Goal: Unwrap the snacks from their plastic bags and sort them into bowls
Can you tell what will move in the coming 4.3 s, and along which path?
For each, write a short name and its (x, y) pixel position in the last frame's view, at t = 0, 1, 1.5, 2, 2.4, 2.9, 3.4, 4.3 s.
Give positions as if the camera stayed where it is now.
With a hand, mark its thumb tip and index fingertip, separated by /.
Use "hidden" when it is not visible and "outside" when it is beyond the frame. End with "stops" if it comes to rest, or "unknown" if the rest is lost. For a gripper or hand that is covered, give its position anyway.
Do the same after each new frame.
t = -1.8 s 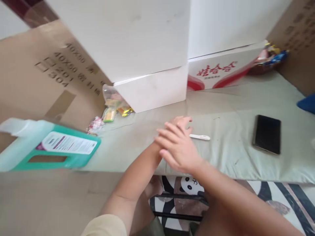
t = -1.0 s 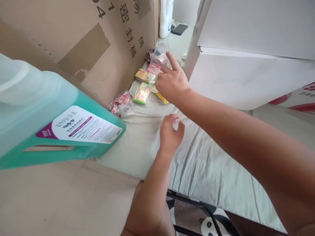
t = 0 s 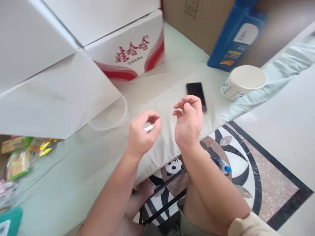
white paper cup with blue print: (245, 79) (249, 72) (251, 55) (61, 146) (80, 140) stops
green-ended cracker packs: (19, 165) (19, 165) (19, 165) (19, 165) (19, 165) (19, 165) (40, 167) (94, 173)
clear plastic wrapper: (19, 165) (19, 165) (19, 165) (19, 165) (19, 165) (19, 165) (43, 166) (100, 168)
left hand: (156, 122)/(159, 123) (236, 76)/(232, 83) (219, 54)/(209, 67) (76, 158)/(71, 155) (69, 163)/(60, 157) (48, 186)/(28, 184) unknown
right hand: (186, 106)/(179, 100) (213, 94)/(204, 94) (205, 93)/(197, 96) (155, 115)/(158, 115) (122, 135)/(125, 133) (99, 160)/(97, 158) (105, 158)/(103, 157) (115, 151)/(114, 150)

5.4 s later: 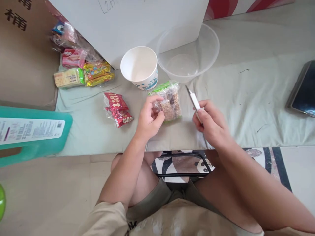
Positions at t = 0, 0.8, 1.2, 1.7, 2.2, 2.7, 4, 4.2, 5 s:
white utility knife: (195, 102) (174, 116) (205, 103) (217, 103) stops
green-ended cracker packs: (167, 102) (149, 94) (158, 98) (173, 115) stops
clear plastic wrapper: (168, 102) (147, 95) (155, 99) (171, 115) (175, 116) (179, 117) (173, 109) (173, 112) (172, 134)
left hand: (168, 109)/(161, 100) (154, 104)/(141, 100) (162, 107)/(149, 103) (163, 114)/(165, 106) (146, 113)/(145, 105) (159, 108)/(156, 104) (149, 108)/(142, 106) (157, 116)/(154, 108) (161, 145)/(158, 147)
right hand: (196, 108)/(194, 114) (173, 124)/(179, 133) (206, 110)/(206, 110) (189, 115)/(183, 104) (205, 118)/(203, 123) (212, 116)/(206, 113) (197, 110)/(189, 100) (197, 114)/(189, 101) (195, 119)/(192, 116)

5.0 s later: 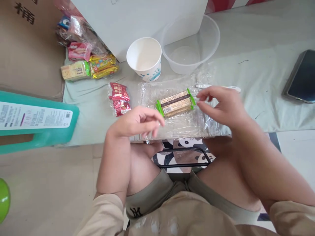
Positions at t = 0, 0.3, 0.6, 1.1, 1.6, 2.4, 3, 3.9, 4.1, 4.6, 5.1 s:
green-ended cracker packs: (176, 104) (175, 106) (176, 107) (210, 73) (183, 52) stops
clear plastic wrapper: (177, 110) (177, 110) (177, 110) (177, 110) (177, 110) (177, 110) (198, 111) (187, 101) (187, 102) (189, 98) (189, 101)
left hand: (165, 126)/(162, 129) (163, 92)/(165, 92) (155, 93)/(161, 92) (158, 95)/(164, 94) (160, 97)/(165, 96) (147, 105)/(159, 108) (168, 128)/(178, 125) (161, 115)/(163, 117) (161, 114)/(162, 121) (156, 92)/(157, 100) (153, 90)/(152, 96)
right hand: (196, 105)/(193, 103) (180, 111)/(172, 94) (183, 111)/(175, 100) (205, 89)/(207, 64) (181, 44)/(188, 24) (210, 133)/(210, 136) (235, 90)/(249, 74) (219, 89)/(214, 96) (222, 96)/(216, 103) (234, 88)/(223, 102) (230, 89)/(229, 95)

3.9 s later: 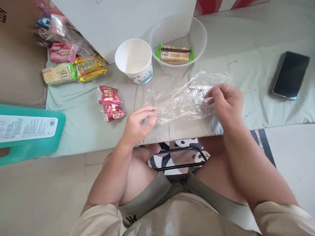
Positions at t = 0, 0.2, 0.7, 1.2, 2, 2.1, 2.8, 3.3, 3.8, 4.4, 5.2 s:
clear plastic wrapper: (182, 103) (182, 104) (183, 100) (185, 103) (179, 107) (179, 107) (172, 117) (178, 125) (178, 106) (181, 105) (181, 116)
left hand: (156, 119)/(159, 120) (156, 118)/(157, 125) (150, 95)/(151, 103) (146, 93)/(146, 99) (162, 113)/(168, 95) (161, 115)/(169, 96) (154, 109)/(152, 91) (162, 111)/(156, 92) (167, 102)/(161, 97) (170, 103)/(170, 102) (159, 105)/(164, 106)
right hand: (212, 91)/(208, 97) (215, 97)/(210, 105) (226, 89)/(216, 104) (222, 90)/(221, 96) (191, 112)/(188, 109) (193, 110)/(191, 108) (185, 111)/(183, 98) (174, 111)/(178, 111) (187, 96)/(194, 95) (187, 102)/(196, 106) (191, 102)/(196, 109)

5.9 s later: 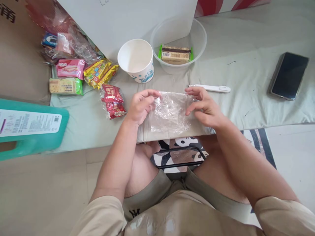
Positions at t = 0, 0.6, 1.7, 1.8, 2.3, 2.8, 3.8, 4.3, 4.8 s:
clear plastic wrapper: (171, 112) (174, 108) (174, 106) (170, 104) (177, 105) (176, 109) (119, 49) hidden hidden
left hand: (156, 99)/(158, 96) (160, 101)/(162, 88) (161, 101)/(156, 100) (160, 105)/(156, 97) (169, 103)/(170, 95) (172, 104)/(169, 103) (130, 72)/(118, 66) (140, 73)/(143, 71) (115, 101)/(104, 93)
right hand: (189, 113)/(187, 115) (177, 107)/(184, 105) (188, 99)/(187, 108) (185, 105)/(186, 103) (176, 112)/(179, 109) (183, 104)/(181, 104) (172, 95)/(175, 89) (171, 92)/(171, 90) (170, 99)/(169, 96)

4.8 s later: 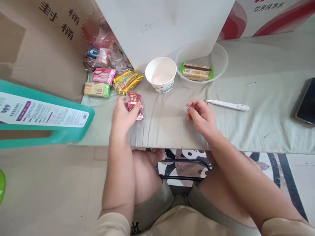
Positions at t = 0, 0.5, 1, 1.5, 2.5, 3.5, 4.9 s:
white utility knife: (228, 104) (228, 104) (228, 104) (228, 104) (228, 104) (190, 109) (226, 106)
red snack packets in clear wrap: (134, 106) (159, 112) (186, 107) (180, 110) (183, 115) (180, 105) (182, 114)
left hand: (136, 106)/(128, 98) (160, 116)/(155, 102) (168, 113)/(162, 97) (180, 110)/(175, 97) (190, 116)/(181, 101) (185, 107)/(177, 102) (173, 112)/(173, 104)
right hand: (187, 110)/(187, 107) (187, 113)/(188, 108) (193, 116)/(196, 114) (180, 131)/(180, 127) (192, 116)/(194, 112) (187, 116)/(188, 125) (199, 121)/(194, 107)

